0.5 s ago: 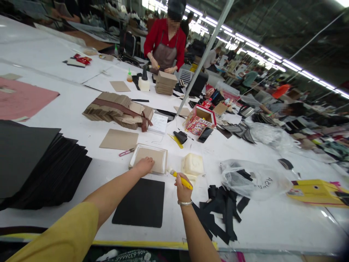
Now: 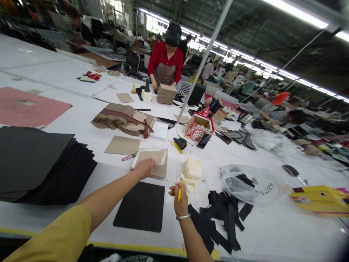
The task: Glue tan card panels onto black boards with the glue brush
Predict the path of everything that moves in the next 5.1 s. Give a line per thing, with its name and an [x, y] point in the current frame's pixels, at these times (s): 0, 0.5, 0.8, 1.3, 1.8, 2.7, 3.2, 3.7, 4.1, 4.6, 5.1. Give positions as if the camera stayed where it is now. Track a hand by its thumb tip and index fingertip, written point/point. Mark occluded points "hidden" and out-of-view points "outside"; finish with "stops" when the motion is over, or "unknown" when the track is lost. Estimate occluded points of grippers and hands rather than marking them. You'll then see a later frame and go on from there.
yellow glue brush: [180, 191] [168, 184] [169, 193] [171, 217] [168, 208] [164, 202] [164, 199] [164, 199] [164, 199] [165, 198] [154, 194]
tan card panel: [151, 159] [132, 166] [140, 182] [143, 216] [142, 203] [142, 200] [142, 200] [141, 200] stops
left hand: [149, 168]/[151, 167] [125, 182]/[122, 176] [128, 199]/[125, 190] [121, 209]/[118, 207] [123, 200]/[122, 204] [125, 196]/[123, 200] [124, 196]/[123, 200] [124, 196]/[123, 199] [124, 196]/[123, 200] [123, 196]/[127, 192] [137, 211]/[137, 196]
right hand: [176, 187]/[176, 184] [161, 183]/[164, 183] [161, 192]/[164, 191] [165, 216]/[168, 214] [163, 206]/[165, 205] [162, 200]/[162, 200] [162, 201]/[162, 199] [162, 202]/[162, 199] [163, 203]/[162, 199] [162, 202]/[162, 197] [159, 191]/[157, 193]

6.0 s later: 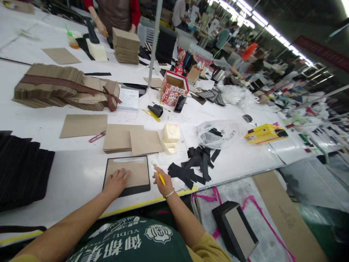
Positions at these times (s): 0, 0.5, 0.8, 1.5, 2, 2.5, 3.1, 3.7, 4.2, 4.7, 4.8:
yellow glue brush: [160, 175] [175, 176] [168, 178] [156, 173] [149, 158] [149, 156] [149, 156] [149, 156] [148, 163] [148, 180] [148, 182]
black board: [131, 188] [131, 188] [131, 188] [131, 188] [131, 188] [131, 188] [131, 188] [131, 188] [131, 188] [124, 198] [122, 201]
tan card panel: [128, 172] [128, 172] [128, 172] [128, 172] [128, 172] [128, 172] [128, 172] [128, 172] [128, 172] [124, 183] [121, 185]
black strip: [178, 173] [179, 174] [165, 178] [133, 173] [126, 159] [125, 158] [125, 158] [125, 158] [129, 159] [122, 167] [120, 170]
left hand: [126, 182]/[129, 172] [127, 182]/[131, 174] [147, 182]/[145, 181] [118, 171]/[116, 177] [109, 162]/[110, 166] [109, 161]/[110, 166] [110, 162]/[110, 166] [110, 162]/[110, 166] [127, 171]/[127, 160] [101, 192]/[97, 181] [97, 194]/[91, 182]
right hand: [157, 173]/[156, 168] [175, 179]/[172, 176] [164, 179]/[164, 180] [148, 175]/[151, 173] [143, 157]/[147, 156] [142, 156]/[146, 155] [144, 156]/[146, 155] [144, 156]/[146, 155] [144, 163]/[146, 160] [142, 183]/[145, 178] [142, 185]/[146, 179]

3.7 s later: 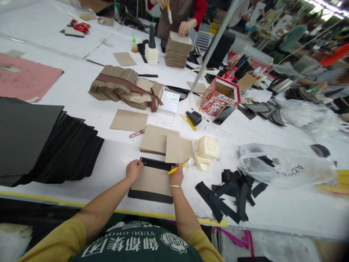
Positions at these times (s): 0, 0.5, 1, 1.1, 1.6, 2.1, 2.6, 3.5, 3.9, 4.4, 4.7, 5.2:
yellow glue brush: [179, 168] [177, 177] [174, 196] [174, 198] [164, 190] [146, 191] [175, 194] [145, 189] [137, 184] [169, 179] [174, 189] [171, 221]
black board: [151, 195] [151, 195] [146, 208] [144, 211] [149, 210] [149, 210] hidden hidden hidden hidden hidden hidden
tan card panel: [153, 180] [153, 180] [150, 189] [148, 192] [142, 207] [142, 207] hidden hidden hidden hidden hidden hidden
black strip: [156, 164] [160, 166] [152, 173] [151, 177] [139, 187] [139, 187] hidden hidden hidden hidden hidden hidden
black board: [22, 137] [22, 137] [22, 137] [22, 137] [17, 133] [112, 171] [150, 191] [147, 196] stops
left hand: [142, 163]/[141, 167] [155, 177]/[157, 166] [129, 191]/[128, 178] [126, 193]/[124, 179] [13, 170]/[9, 156] [112, 240]/[123, 221] [128, 192]/[126, 188] [144, 214]/[151, 207] stops
right hand: [173, 166]/[176, 165] [173, 175]/[176, 172] [168, 196]/[171, 191] [168, 200]/[171, 193] [153, 194]/[157, 184] [134, 194]/[142, 188] [169, 193]/[172, 190] [143, 189]/[143, 188] [137, 183]/[136, 184] [168, 176]/[167, 178] [172, 191]/[171, 187] [168, 222]/[165, 215]

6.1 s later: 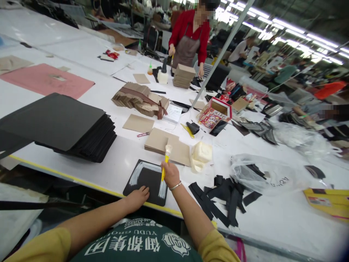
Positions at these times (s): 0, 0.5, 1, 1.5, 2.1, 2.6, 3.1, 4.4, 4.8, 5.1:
yellow glue brush: [166, 162] [166, 160] [187, 183] [174, 185] [172, 184] [172, 183] [171, 183] [171, 180] [160, 175] [165, 178]
tan card panel: [179, 152] [176, 158] [159, 173] [149, 181] stops
left hand: [143, 199]/[149, 196] [156, 157]/[158, 160] [142, 171]/[143, 172] [132, 178]/[130, 183] [133, 175]/[131, 179] [134, 175]/[131, 180] [134, 176]/[130, 180] [137, 174]/[138, 168] [148, 182]/[151, 171] [147, 183]/[151, 175]
right hand: [160, 167]/[160, 164] [163, 165]/[162, 165] [182, 180]/[184, 179] [169, 184]/[171, 185] [167, 183]/[169, 183] [168, 183]/[169, 182] [168, 183]/[169, 181] [166, 181]/[167, 178] [157, 178]/[155, 173] [160, 176]/[161, 171]

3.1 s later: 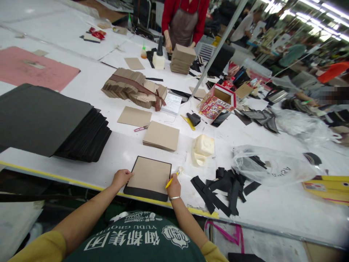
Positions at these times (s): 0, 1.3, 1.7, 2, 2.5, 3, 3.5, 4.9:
yellow glue brush: [173, 179] [172, 176] [161, 172] [166, 176] [161, 165] [189, 178] [211, 193] [178, 183]
black strip: hidden hidden hidden hidden hidden [207, 197] [205, 193] [166, 185]
left hand: [133, 173]/[130, 178] [136, 172]/[137, 165] [148, 179]/[151, 167] [148, 180]/[151, 171] [145, 189]/[151, 179] [146, 189]/[151, 182] [148, 192]/[152, 183] [156, 172]/[156, 174]
right hand: [169, 179]/[170, 177] [167, 178]/[168, 174] [158, 174]/[156, 170] [161, 174]/[162, 168] [157, 163]/[156, 163] [188, 176]/[186, 174] [208, 196]/[207, 191] [172, 188]/[173, 181]

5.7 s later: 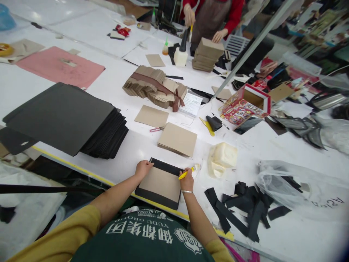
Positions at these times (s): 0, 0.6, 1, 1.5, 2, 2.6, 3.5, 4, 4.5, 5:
yellow glue brush: [188, 172] [188, 172] [182, 174] [187, 186] [159, 174] [180, 183] [178, 177] [155, 172] [187, 174] [181, 222]
black board: [60, 117] [60, 117] [60, 117] [60, 117] [49, 120] [148, 180] [160, 186] stops
left hand: [154, 164]/[150, 168] [154, 164]/[150, 169] [160, 172]/[160, 164] [143, 175]/[144, 164] [73, 149]/[68, 134] [141, 195]/[142, 177] [162, 209]/[170, 200] stops
right hand: [182, 172]/[185, 170] [182, 173]/[185, 170] [177, 175]/[177, 170] [184, 188]/[184, 179] [152, 177]/[152, 171] [172, 180]/[175, 179] [178, 177]/[175, 172] [155, 168]/[155, 168] [185, 171]/[183, 173] [178, 222]/[175, 215]

